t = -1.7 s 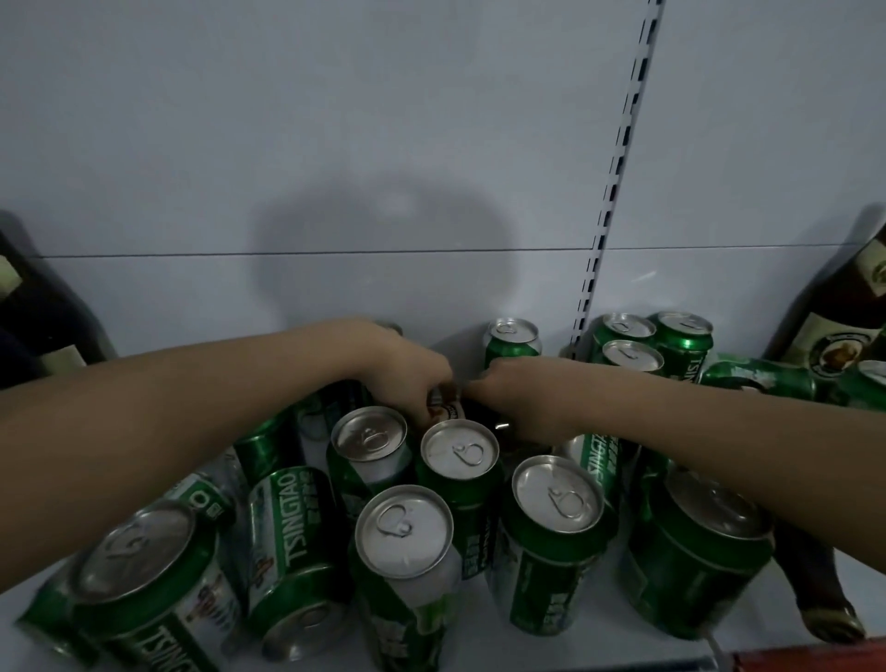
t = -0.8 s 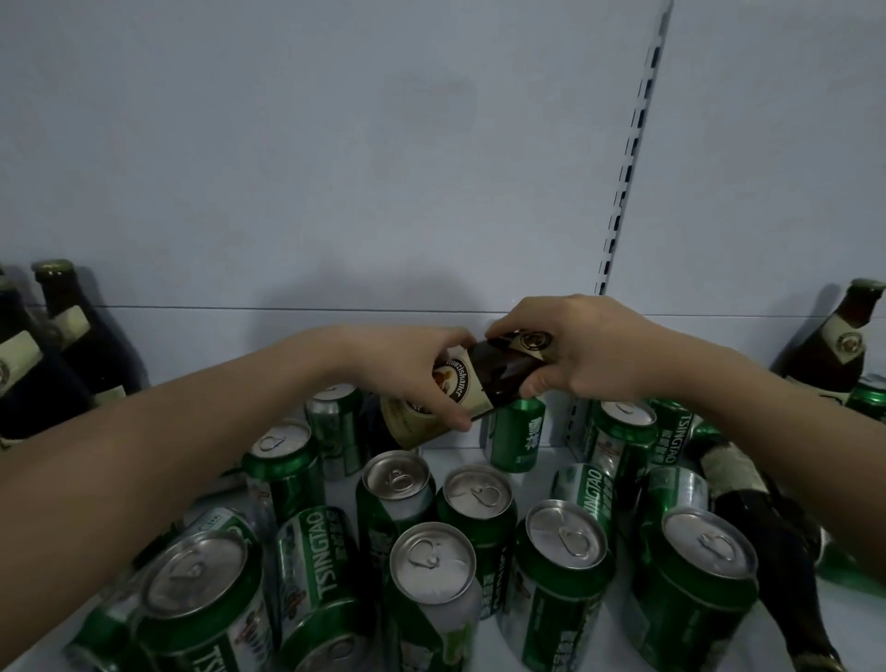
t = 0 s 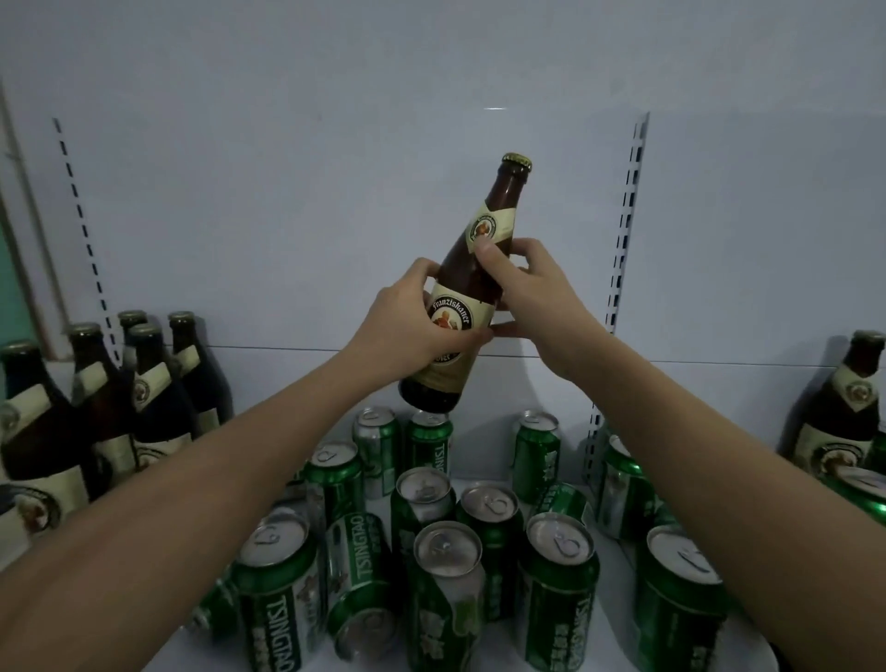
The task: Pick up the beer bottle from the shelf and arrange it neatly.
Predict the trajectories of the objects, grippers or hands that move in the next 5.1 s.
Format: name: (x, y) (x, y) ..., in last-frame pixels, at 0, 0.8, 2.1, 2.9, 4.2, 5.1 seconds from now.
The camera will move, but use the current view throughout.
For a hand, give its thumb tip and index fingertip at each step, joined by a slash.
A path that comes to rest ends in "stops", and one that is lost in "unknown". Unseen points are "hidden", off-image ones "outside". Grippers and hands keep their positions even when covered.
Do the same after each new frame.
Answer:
brown beer bottle with cream label: (464, 291) (175, 301) (111, 465) (109, 453) (112, 461) (112, 461)
left hand: (491, 327)/(452, 282) (206, 345)/(160, 286) (137, 554)/(81, 497) (129, 539)/(77, 481) (456, 421)/(450, 428) outside/(806, 609)
right hand: (477, 242)/(487, 248) (135, 253)/(190, 240) (78, 417)/(113, 416) (77, 421)/(112, 393) (525, 396)/(531, 439) outside/(792, 600)

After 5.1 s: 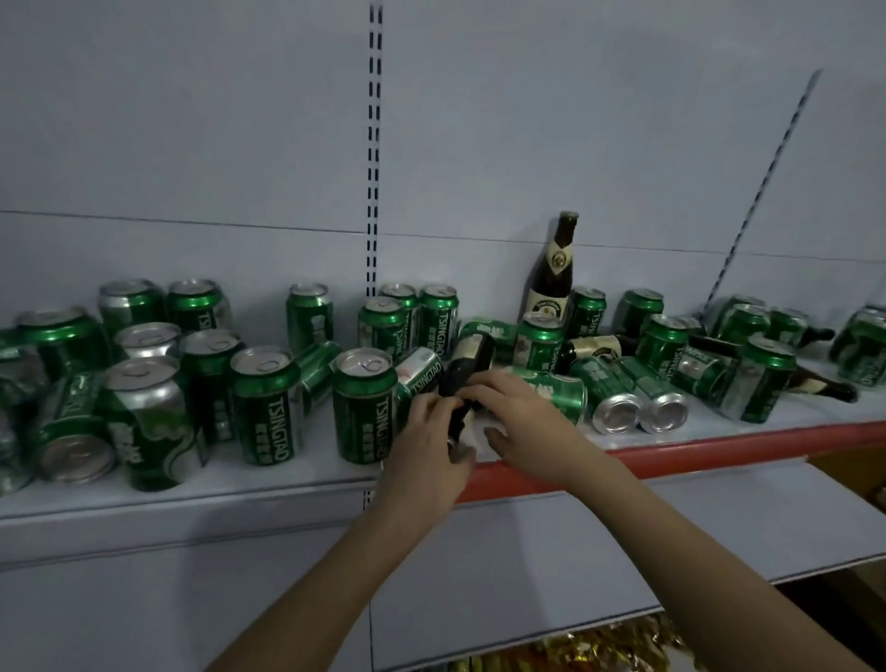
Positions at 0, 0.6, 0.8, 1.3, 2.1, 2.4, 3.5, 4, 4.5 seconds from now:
brown beer bottle with cream label: (467, 371) (470, 341) (481, 310) (491, 300) (540, 230) (468, 209) outside outside outside
left hand: (472, 439)/(464, 399) (488, 345)/(466, 297) (484, 310)/(458, 273) (508, 335)/(466, 292) (556, 268)/(501, 218) (485, 254)/(439, 195) outside outside outside
right hand: (495, 433)/(460, 396) (479, 354)/(465, 322) (475, 323)/(464, 300) (478, 257)/(479, 264) (554, 131)/(531, 161) (472, 64)/(444, 116) outside outside outside

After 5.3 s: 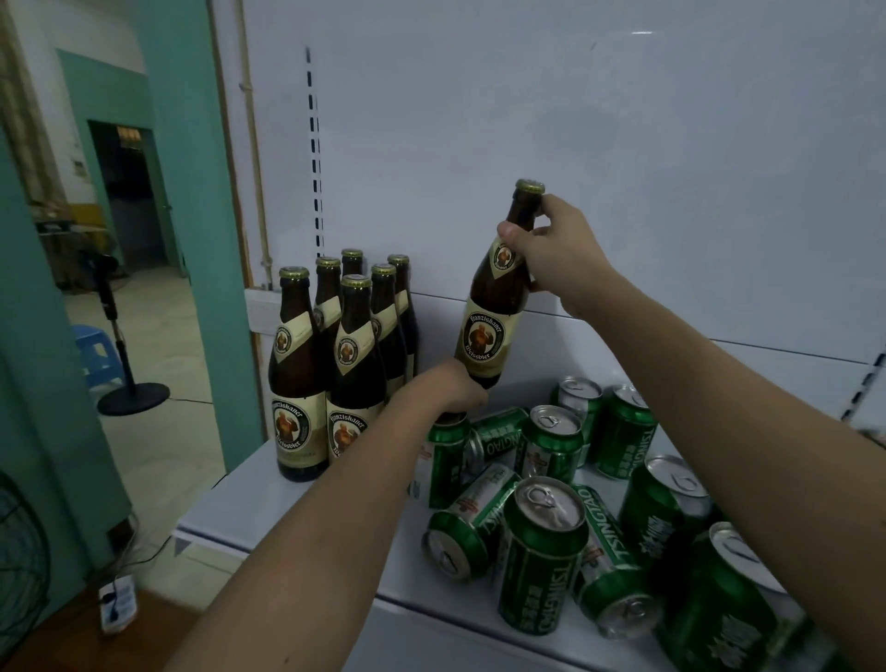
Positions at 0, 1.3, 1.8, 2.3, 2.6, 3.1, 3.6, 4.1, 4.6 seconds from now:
brown beer bottle with cream label: (497, 294) (441, 338) (439, 352) stops
green Tsingtao beer can: (440, 459) (440, 459) (443, 430) (503, 349) (614, 361) (638, 442) (644, 458) (764, 472) hidden
left hand: (479, 398)/(468, 398) (483, 364)/(463, 385) (478, 450)/(421, 375) (492, 474)/(458, 416) (523, 481)/(473, 416) (530, 490)/(511, 442) (516, 462)/(514, 444) (653, 393)/(638, 404) outside
right hand: (500, 221)/(511, 217) (429, 297)/(446, 298) (448, 431)/(427, 387) (523, 314)/(519, 293) (617, 320)/(616, 304) (631, 415)/(639, 397) (633, 432)/(656, 405) (727, 371)/(739, 415) outside

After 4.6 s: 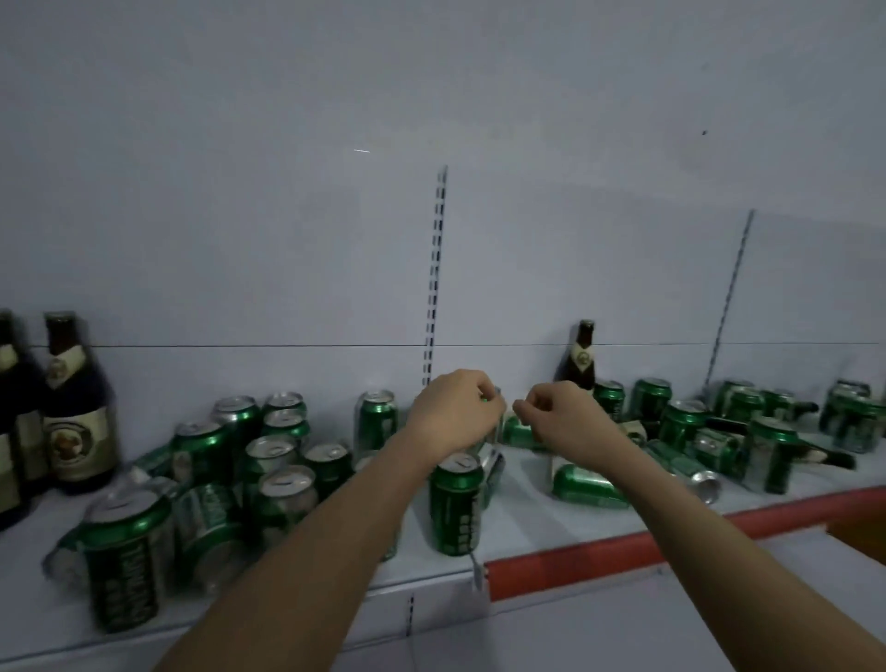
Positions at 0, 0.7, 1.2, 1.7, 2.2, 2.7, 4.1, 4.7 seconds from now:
brown beer bottle with cream label: (577, 366) (582, 377) (568, 379) (580, 327) (568, 301) (413, 279) (59, 349) outside
left hand: (501, 395)/(500, 401) (594, 352)/(587, 347) (592, 340)/(581, 340) (603, 272)/(592, 276) (597, 233)/(577, 237) (443, 242)/(407, 178) (120, 394)/(41, 333) (66, 479)/(17, 436)
right hand: (515, 402)/(533, 429) (629, 389)/(628, 392) (578, 395)/(583, 381) (592, 335)/(586, 323) (569, 329)/(558, 317) (402, 327)/(402, 306) (40, 244)/(73, 264) (10, 315)/(38, 330)

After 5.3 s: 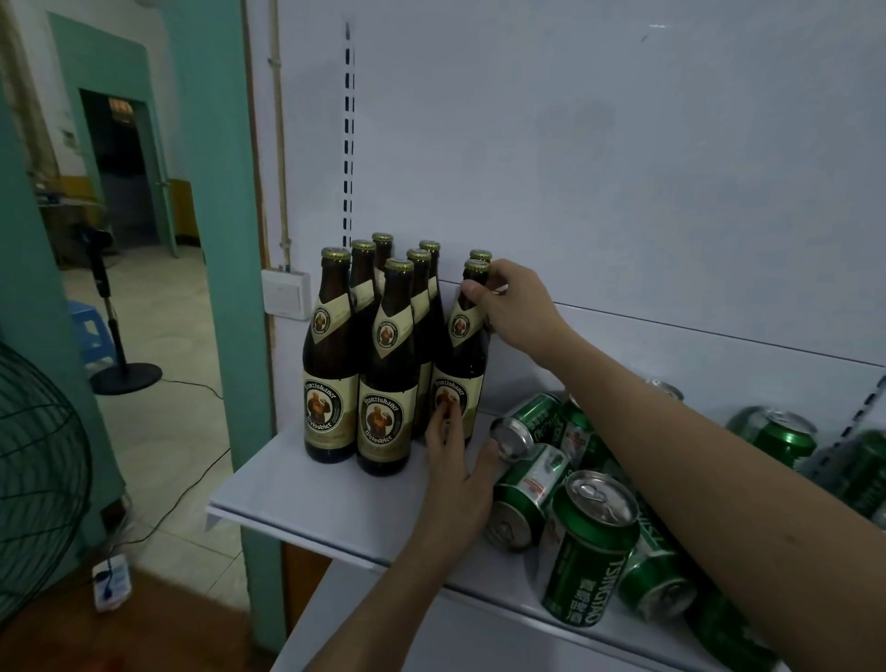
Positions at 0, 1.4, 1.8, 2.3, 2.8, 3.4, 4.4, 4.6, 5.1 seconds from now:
brown beer bottle with cream label: (460, 358) (482, 309) stops
left hand: (492, 435)/(457, 392) outside outside outside outside outside outside outside outside
right hand: (465, 277)/(476, 288) outside outside outside outside outside outside outside outside

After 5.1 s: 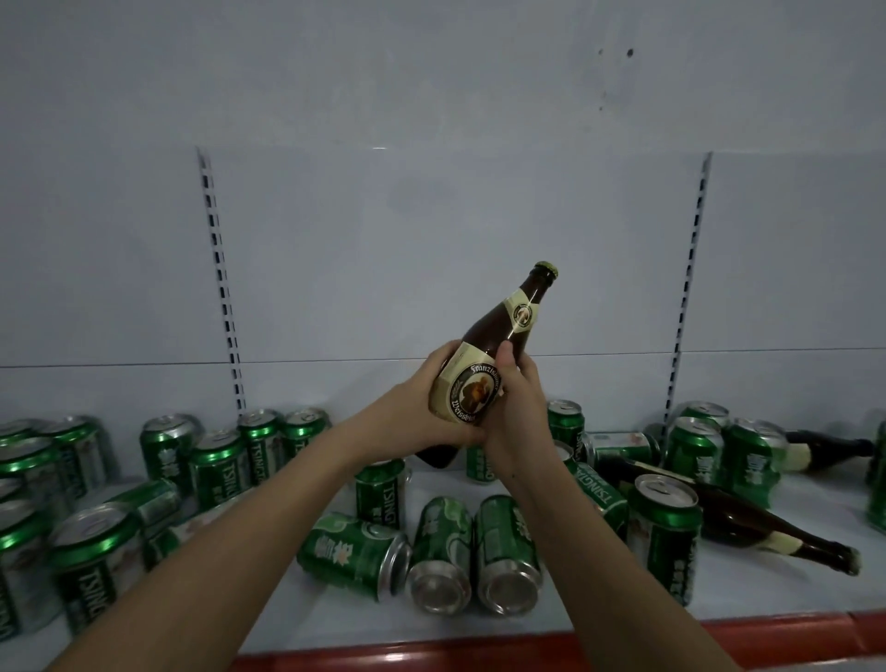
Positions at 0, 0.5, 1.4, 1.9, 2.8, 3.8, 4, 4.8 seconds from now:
brown beer bottle with cream label: (482, 367) (391, 383) outside outside outside outside stops
left hand: (486, 435)/(471, 343) (400, 476)/(367, 363) outside outside outside outside outside outside
right hand: (495, 347)/(488, 341) (406, 277)/(386, 310) outside outside outside outside outside (47, 539)/(20, 601)

